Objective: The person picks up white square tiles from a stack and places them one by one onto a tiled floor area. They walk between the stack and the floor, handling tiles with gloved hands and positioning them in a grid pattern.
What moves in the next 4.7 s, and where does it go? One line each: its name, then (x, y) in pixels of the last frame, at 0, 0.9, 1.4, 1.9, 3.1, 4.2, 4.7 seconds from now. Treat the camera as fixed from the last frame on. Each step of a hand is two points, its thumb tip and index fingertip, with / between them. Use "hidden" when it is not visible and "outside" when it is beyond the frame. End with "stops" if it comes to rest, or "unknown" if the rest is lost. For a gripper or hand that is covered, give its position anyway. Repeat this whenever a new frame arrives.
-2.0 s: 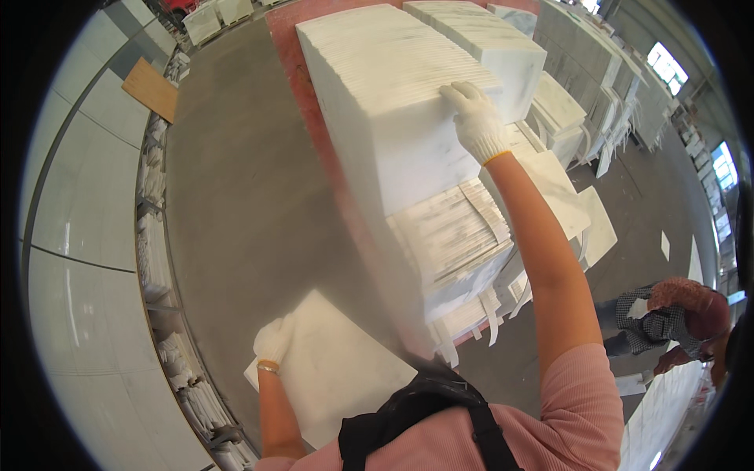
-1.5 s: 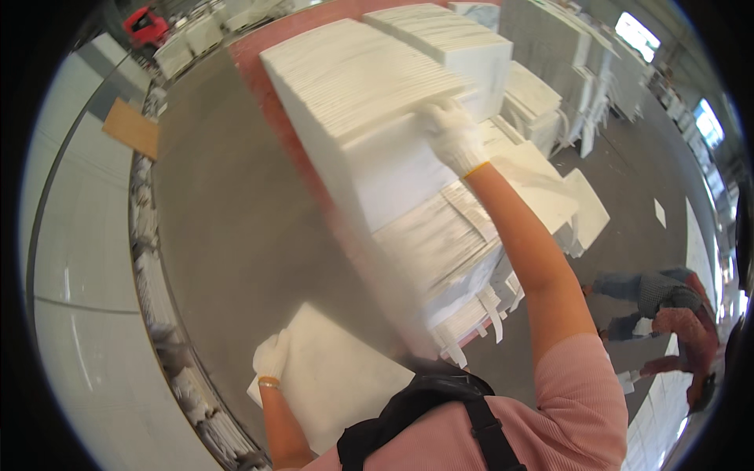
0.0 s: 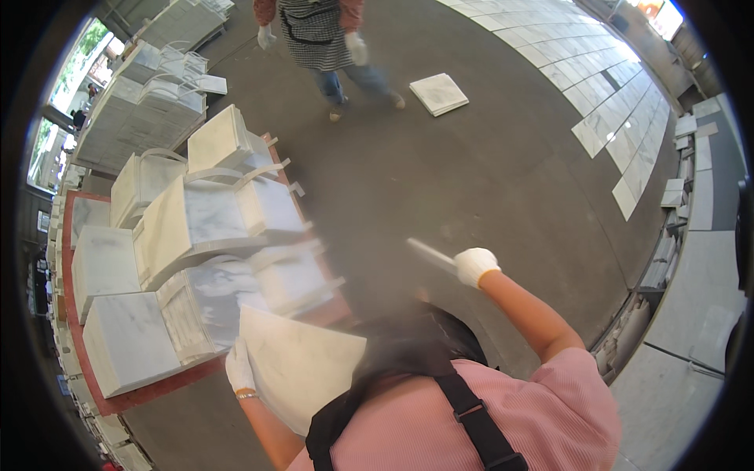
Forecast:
white square marble tile with dark smudged veins: (300, 367) (338, 281) (423, 216) (505, 158) (566, 70) (580, 35) (587, 30)
white square marble tile with faint veins: (436, 256) (536, 352) (533, 349) (569, 286) (621, 169) (620, 112) (629, 89)
left hand: (236, 338)/(245, 343) (328, 207)/(324, 217) (417, 150)/(399, 163) (506, 105)/(487, 112) (563, 44)/(553, 49) (574, 18)/(568, 22) (583, 17)/(578, 19)
right hand: (465, 274)/(465, 271) (556, 373)/(556, 370) (541, 353)/(546, 357) (572, 295)/(575, 299) (626, 164)/(628, 170) (626, 105)/(627, 111) (632, 83)/(634, 88)

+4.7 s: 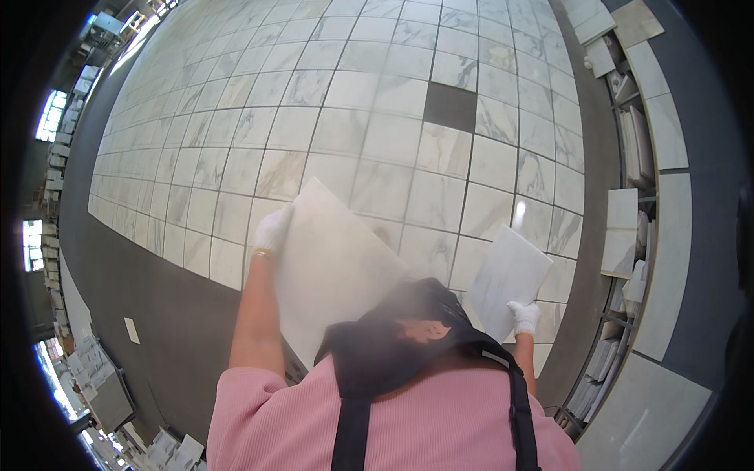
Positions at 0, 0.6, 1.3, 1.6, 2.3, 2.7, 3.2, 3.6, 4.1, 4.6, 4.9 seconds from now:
white square marble tile with dark smudged veins: (330, 265) (349, 168) (377, 103) (367, 95) (376, 127) (375, 125) (375, 121) (373, 112) (371, 110) (368, 109) (379, 100)
white square marble tile with faint veins: (507, 280) (506, 257) (514, 113) (483, 90) (450, 93) (449, 95) (451, 100) (449, 116) (447, 119) (449, 109) (449, 109)
left hand: (288, 207)/(289, 213) (316, 105)/(315, 114) (348, 61)/(346, 71) (345, 60)/(338, 73) (343, 108)/(340, 118) (343, 107)/(339, 116) (344, 104)/(339, 110) (345, 94)/(341, 98) (345, 93)/(340, 96) (349, 89)/(341, 95) (359, 73)/(354, 86)
right hand: (508, 303)/(517, 299) (507, 284)/(508, 288) (516, 132)/(524, 136) (490, 106)/(496, 109) (458, 102)/(460, 104) (459, 103)/(460, 104) (464, 110)/(464, 111) (468, 125)/(474, 128) (467, 127)/(476, 129) (473, 128)/(477, 130) (456, 100)/(456, 107)

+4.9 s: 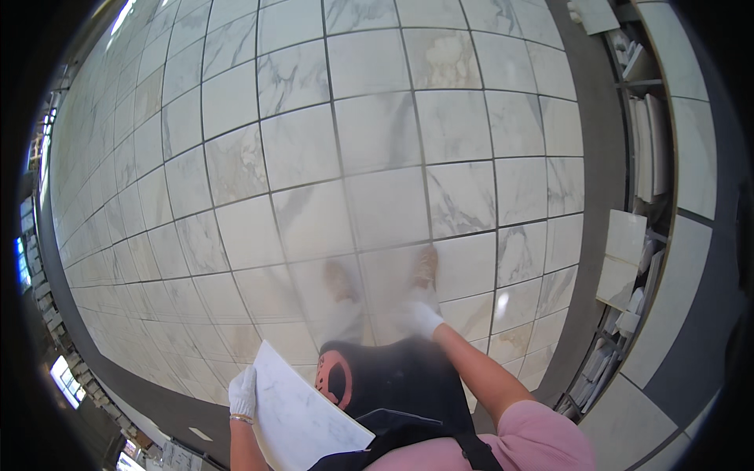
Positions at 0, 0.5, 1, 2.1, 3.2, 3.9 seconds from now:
white square marble tile with dark smudged veins: (300, 414) (291, 399) (288, 428) (352, 464) (322, 449) (373, 443)
left hand: (250, 369)/(258, 378) (227, 363)/(246, 365) (234, 418)/(244, 416) outside/(318, 467) (291, 467)/(308, 456) (357, 469)/(378, 452)
right hand: (392, 317)/(394, 320) (287, 448)/(274, 428) (284, 454)/(276, 439) (371, 329)/(357, 316) (301, 203)/(305, 199) (191, 326)/(193, 312)

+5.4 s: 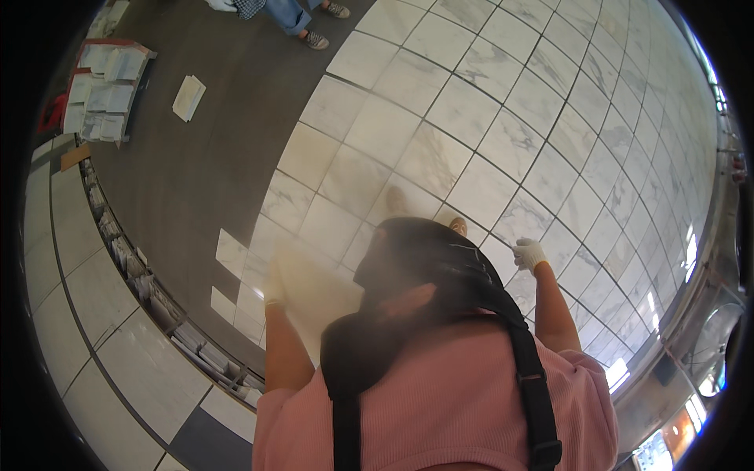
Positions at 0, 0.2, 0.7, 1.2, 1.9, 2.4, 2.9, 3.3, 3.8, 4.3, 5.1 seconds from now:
white square marble tile with dark smudged veins: (315, 297) (300, 273) (285, 235) (270, 193) (263, 116) (257, 83) (251, 79) (251, 86) (270, 91) (271, 137) (261, 132)
left hand: (274, 257)/(280, 266) (261, 227)/(262, 240) (258, 177)/(260, 195) (246, 136)/(250, 160) (253, 62)/(251, 85) (256, 34)/(255, 55) (251, 33)/(250, 53) (248, 40)/(245, 60) (254, 40)/(253, 59) (240, 87)/(241, 109) (220, 115)/(229, 137)
right hand: (513, 250)/(513, 244) (500, 250)/(502, 246) (490, 264)/(491, 261) (507, 195)/(507, 192) (487, 191)/(487, 188) (455, 190)/(462, 191) (447, 193)/(451, 193) (446, 196)/(448, 193) (459, 163)/(457, 163) (488, 199)/(489, 194) (450, 69)/(450, 71)

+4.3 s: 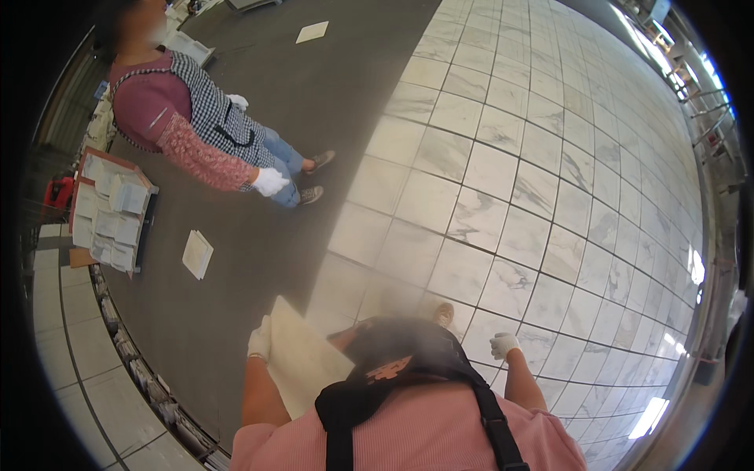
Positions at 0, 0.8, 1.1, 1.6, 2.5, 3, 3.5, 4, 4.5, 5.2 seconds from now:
white square marble tile with dark smudged veins: (304, 357) (290, 343) (262, 311) (246, 275) (193, 191) (187, 124) (200, 89) (241, 48) (275, 21) outside
left hand: (267, 316)/(269, 326) (247, 323)/(257, 338) (220, 303)/(234, 315) (210, 279)/(221, 290) (175, 176)/(177, 181) (185, 108)/(188, 120) (185, 89)/(185, 98) (224, 50)/(227, 55) (259, 17)/(263, 22) outside
right hand: (494, 355)/(494, 351) (446, 260)/(446, 261) (423, 213)/(425, 213) (300, 140)/(303, 138) (303, 144)/(305, 144) (198, 96)/(201, 105) (207, 77)/(208, 81) (255, 46)/(255, 49) (292, 18)/(291, 22) (326, 2)/(326, 6)

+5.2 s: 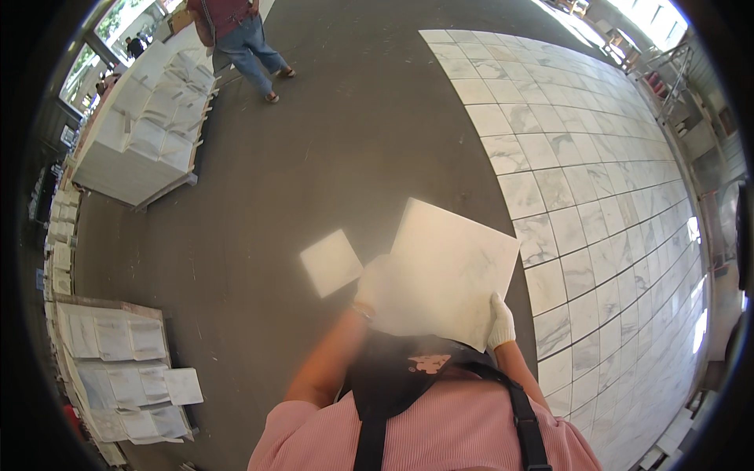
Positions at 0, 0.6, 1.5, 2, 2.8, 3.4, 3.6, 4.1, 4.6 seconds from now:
white square marble tile with dark smudged veins: (448, 273) (426, 163) (401, 80) (382, 40) (379, 16) (391, 10) (396, 10) (403, 38) (413, 55)
left hand: (397, 264)/(396, 265) (376, 155)/(377, 162) (360, 69)/(361, 77) (350, 32)/(351, 39) (354, 11)/(355, 16) (375, 4)/(372, 7) (381, 3)/(379, 8) (396, 25)/(392, 29) (407, 45)/(403, 48)
right hand: (495, 295)/(483, 294) (475, 176)/(467, 181) (438, 87)/(435, 95) (414, 43)/(411, 51) (403, 17)/(400, 23) (411, 15)/(405, 17) (413, 12)/(411, 17) (407, 47)/(407, 52) (417, 63)/(417, 67)

